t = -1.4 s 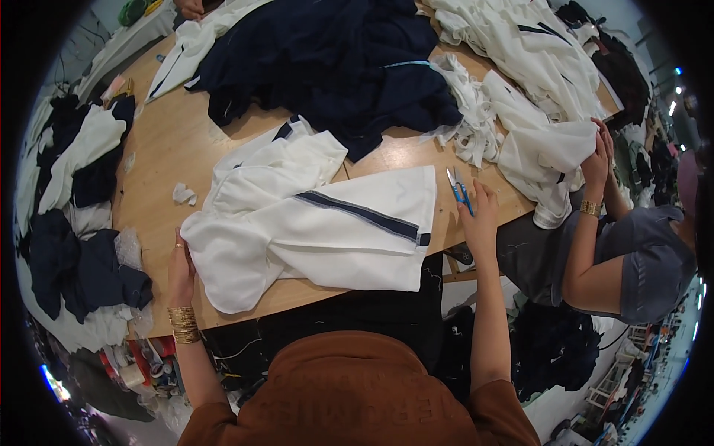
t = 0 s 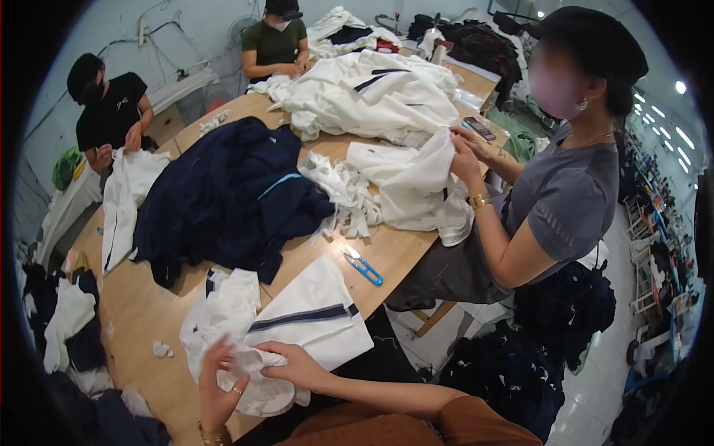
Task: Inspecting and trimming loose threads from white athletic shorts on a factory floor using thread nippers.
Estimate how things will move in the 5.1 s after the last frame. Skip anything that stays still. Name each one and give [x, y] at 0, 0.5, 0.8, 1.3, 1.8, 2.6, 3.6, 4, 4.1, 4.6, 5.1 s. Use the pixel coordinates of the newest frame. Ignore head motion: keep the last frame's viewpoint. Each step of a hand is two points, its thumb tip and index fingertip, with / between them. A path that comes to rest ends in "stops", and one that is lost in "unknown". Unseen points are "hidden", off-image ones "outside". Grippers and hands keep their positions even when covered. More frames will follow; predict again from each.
white athletic shorts with navy stripe: [271, 332] [282, 372] [243, 357] [270, 361] [206, 294] [254, 339] [222, 328] [190, 330] [190, 322] [184, 306] [190, 346]
left hand: [247, 376]/[229, 348] [266, 369]/[248, 336] [172, 375]/[186, 339] [219, 369]/[236, 340] [152, 318]/[167, 301] [205, 381]/[216, 365] [158, 362]/[161, 349] [153, 349]/[158, 324] [160, 334]/[157, 307] [146, 329]/[148, 325] [105, 371]/[107, 358]
right hand: [264, 375]/[253, 351] [279, 414]/[237, 396] [287, 313]/[273, 296] [214, 364]/[200, 356] [173, 284]/[159, 286] [239, 279]/[245, 259] [329, 214]/[315, 201] [246, 363]/[230, 345] [243, 408]/[225, 390] [306, 187]/[281, 155] [301, 168]/[287, 167]

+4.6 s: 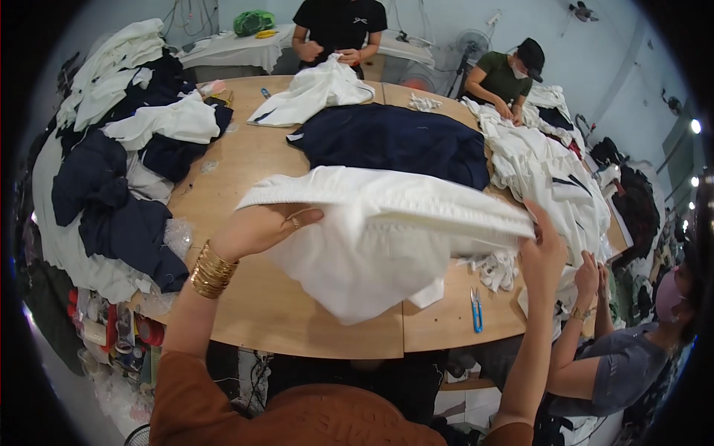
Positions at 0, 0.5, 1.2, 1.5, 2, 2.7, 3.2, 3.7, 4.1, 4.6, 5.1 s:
white athletic shorts with navy stripe: [374, 232] [368, 269] [386, 301] [385, 232] [375, 267] [265, 245] [327, 282] [316, 280] [352, 303] [357, 314] [350, 290]
left hand: [314, 214]/[306, 210] [242, 208]/[251, 198] [277, 173]/[292, 151] [234, 170]/[264, 160] [379, 211]/[389, 200] [162, 177]/[180, 149] [235, 209]/[240, 206] [204, 209]/[214, 201] [276, 284]/[280, 286] [319, 300]/[320, 286] [229, 235]/[240, 226]
right hand: [527, 239]/[530, 205] [533, 224]/[523, 214] [570, 205]/[563, 197] [570, 196]/[564, 183] [339, 272]/[337, 256] [366, 346]/[351, 337] [490, 269]/[486, 268] [396, 265]/[400, 257] [401, 336]/[404, 317] [333, 333]/[335, 328] [543, 288]/[554, 274]

